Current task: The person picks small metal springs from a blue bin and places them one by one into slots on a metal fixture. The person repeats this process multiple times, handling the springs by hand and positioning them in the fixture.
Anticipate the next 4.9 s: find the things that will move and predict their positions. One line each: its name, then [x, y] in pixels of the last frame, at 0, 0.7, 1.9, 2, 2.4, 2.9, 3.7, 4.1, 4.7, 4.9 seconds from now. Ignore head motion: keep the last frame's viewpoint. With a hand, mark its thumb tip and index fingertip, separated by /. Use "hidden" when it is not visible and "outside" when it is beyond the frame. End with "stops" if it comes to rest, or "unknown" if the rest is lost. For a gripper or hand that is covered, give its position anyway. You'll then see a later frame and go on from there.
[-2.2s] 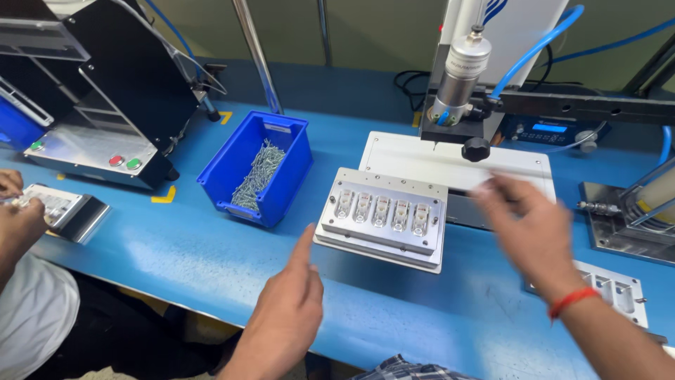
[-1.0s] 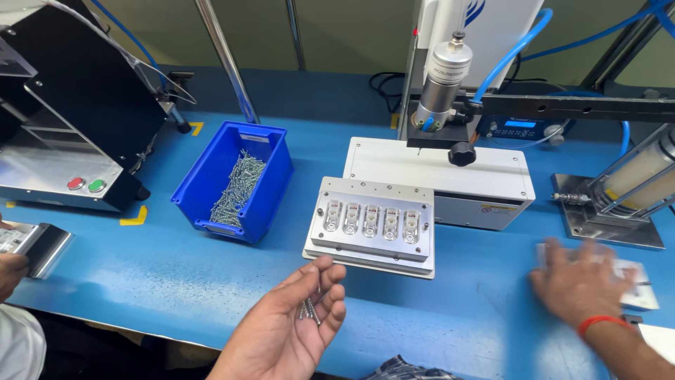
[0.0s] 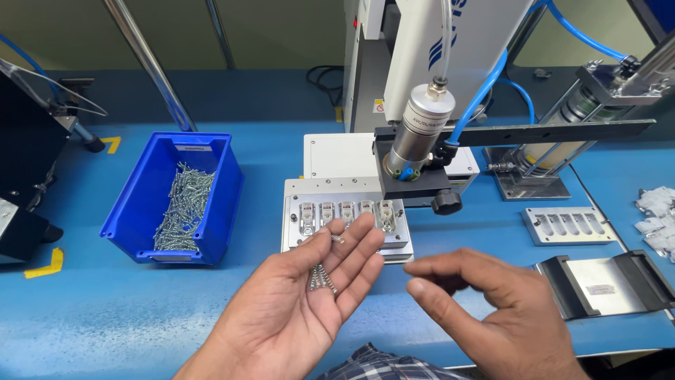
handful of small metal springs: [322, 277] [323, 272] [359, 273] [362, 269] [373, 249] [378, 237] [360, 244] [357, 244] [391, 241] [402, 237]
small metal spring: [336, 239] [346, 229] [423, 201] [441, 196] [469, 193] [476, 188] hidden hidden hidden hidden
left hand: [319, 223]/[343, 225] [328, 219]/[357, 209] [355, 249]/[376, 236] [360, 250]/[376, 227] [369, 244]/[382, 223] [372, 226]/[383, 215] [353, 225]/[366, 217] [353, 229]/[360, 218] [399, 219]/[408, 210] [410, 222]/[418, 212]
right hand: [417, 295]/[417, 271] [358, 245]/[351, 214] [443, 211]/[447, 196] [463, 205]/[467, 193] [490, 202]/[494, 192] [495, 196]/[501, 184] [439, 195]/[442, 183] [441, 205]/[436, 188] [439, 252]/[433, 224] [448, 252]/[443, 227]

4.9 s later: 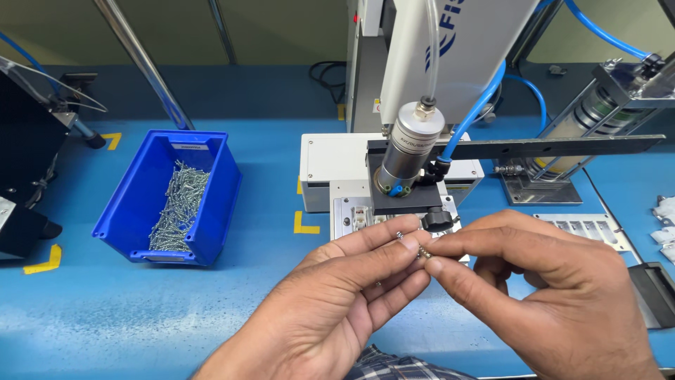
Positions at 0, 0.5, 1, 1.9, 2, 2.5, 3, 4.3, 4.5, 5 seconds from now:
handful of small metal springs: [394, 256] [397, 247] [375, 253] [365, 301] [364, 303] [360, 281] [359, 272] [307, 267] [301, 267] [240, 287]
small metal spring: [423, 252] [446, 205] hidden hidden hidden hidden hidden hidden hidden hidden
left hand: [403, 242]/[414, 229] [393, 238]/[398, 237] [369, 242]/[387, 233] [374, 266]/[394, 260] [371, 280]/[386, 263] [365, 286]/[381, 245] [350, 270]/[379, 222] [320, 277]/[319, 251] [307, 279]/[309, 266] [247, 289]/[255, 286]
right hand: [443, 274]/[439, 246] [464, 212]/[465, 195] [443, 211]/[446, 194] [454, 210]/[457, 195] [446, 217]/[445, 202] [439, 214]/[444, 197] [374, 304]/[379, 269] [350, 270]/[350, 259] [354, 239]/[359, 228] [308, 235]/[318, 229]

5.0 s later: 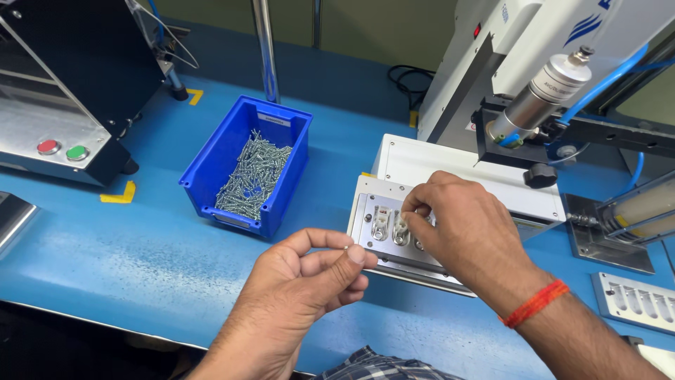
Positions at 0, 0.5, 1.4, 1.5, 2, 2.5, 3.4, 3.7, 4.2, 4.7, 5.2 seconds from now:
metal fixture plate with parts: [413, 234] [413, 234] [413, 234] [413, 234] [418, 230] [348, 174] [231, 169] [232, 156] [232, 156] hidden hidden
empty slotted metal plate: hidden hidden [224, 276] [224, 276] [224, 276] [224, 276] [249, 292] [274, 274] [420, 304] [563, 286] [565, 290]
left hand: [361, 250]/[355, 251] [348, 245]/[355, 243] [364, 220]/[373, 242] [348, 232]/[357, 250] [310, 275]/[315, 284] [227, 307]/[237, 317] [238, 294]/[210, 277] [262, 289]/[235, 270] [368, 321]/[369, 316] [283, 278]/[286, 272] [269, 184]/[264, 165]
right hand: [403, 219]/[411, 216] [406, 220]/[410, 213] [407, 206]/[408, 197] [400, 208]/[401, 204] [389, 252]/[409, 199] [343, 221]/[355, 158] [225, 213]/[232, 163] [368, 347]/[372, 335] [433, 338]/[411, 309] [575, 317]/[559, 286] [485, 376]/[498, 340]

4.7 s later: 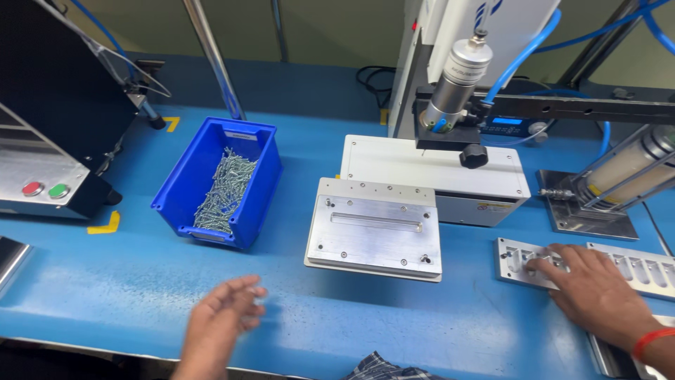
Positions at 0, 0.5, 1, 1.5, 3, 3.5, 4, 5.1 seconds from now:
handful of small metal springs: hidden hidden hidden [197, 184] [209, 176] [209, 171] [205, 174] [215, 171]
left hand: [251, 290]/[256, 284] [232, 201]/[228, 183] [233, 199]/[239, 199] [183, 173]/[201, 162] [190, 170]/[212, 155] [187, 173]/[205, 147] [186, 172]/[190, 143] [199, 167]/[214, 144]
right hand: [551, 295]/[534, 266] [472, 365]/[484, 327] stops

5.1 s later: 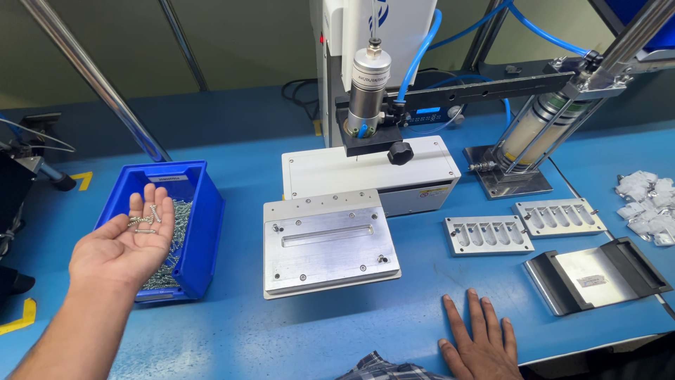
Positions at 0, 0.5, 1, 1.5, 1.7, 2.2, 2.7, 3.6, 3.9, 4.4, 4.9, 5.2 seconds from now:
metal fixture plate with parts: hidden hidden [610, 273] [610, 273] [610, 273] [610, 273] [578, 251] [322, 242] [332, 235] stops
handful of small metal springs: [145, 221] [139, 214] [136, 203] [142, 179] [125, 188] hidden hidden hidden hidden outside outside [278, 362]
left hand: [123, 220]/[136, 192] [116, 210]/[131, 187] [105, 179]/[127, 167] [131, 161]/[156, 160] [97, 166]/[122, 157] [175, 300]/[192, 298] [237, 367]/[260, 370] [295, 317]/[283, 262] [309, 305]/[299, 258] [257, 355]/[276, 342] [257, 352]/[277, 340] [266, 314]/[283, 307]
right hand: [443, 341]/[448, 303] [443, 341]/[449, 302] [442, 340]/[448, 301] [442, 341]/[448, 304] [440, 341]/[448, 303] [611, 313]/[569, 239] [547, 295]/[528, 224] [328, 299]/[307, 219] [387, 228]/[391, 193] [398, 66]/[388, 64] [408, 67]/[393, 71] [458, 228]/[471, 195]

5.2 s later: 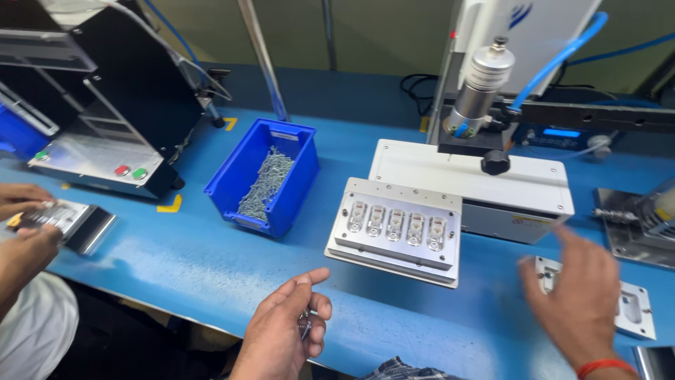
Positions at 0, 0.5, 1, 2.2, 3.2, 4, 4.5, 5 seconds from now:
handful of small metal springs: [305, 323] [305, 324] [319, 302] [355, 276] [380, 240] [399, 237] [394, 237] [381, 240]
small metal spring: hidden hidden hidden [384, 254] [497, 221] [489, 224] [490, 212] hidden
left hand: [306, 279]/[323, 280] [301, 285]/[328, 292] [318, 270]/[344, 271] [368, 256]/[371, 260] [381, 245]/[398, 233] [399, 244]/[411, 233] [399, 249]/[399, 238] [387, 248]/[385, 241]
right hand: [531, 264]/[559, 232] [591, 287]/[596, 242] [490, 344]/[490, 325] [402, 262]/[400, 253] [516, 224]/[520, 220] [514, 236]/[512, 230] [511, 228]/[516, 217] [465, 221]/[472, 214]

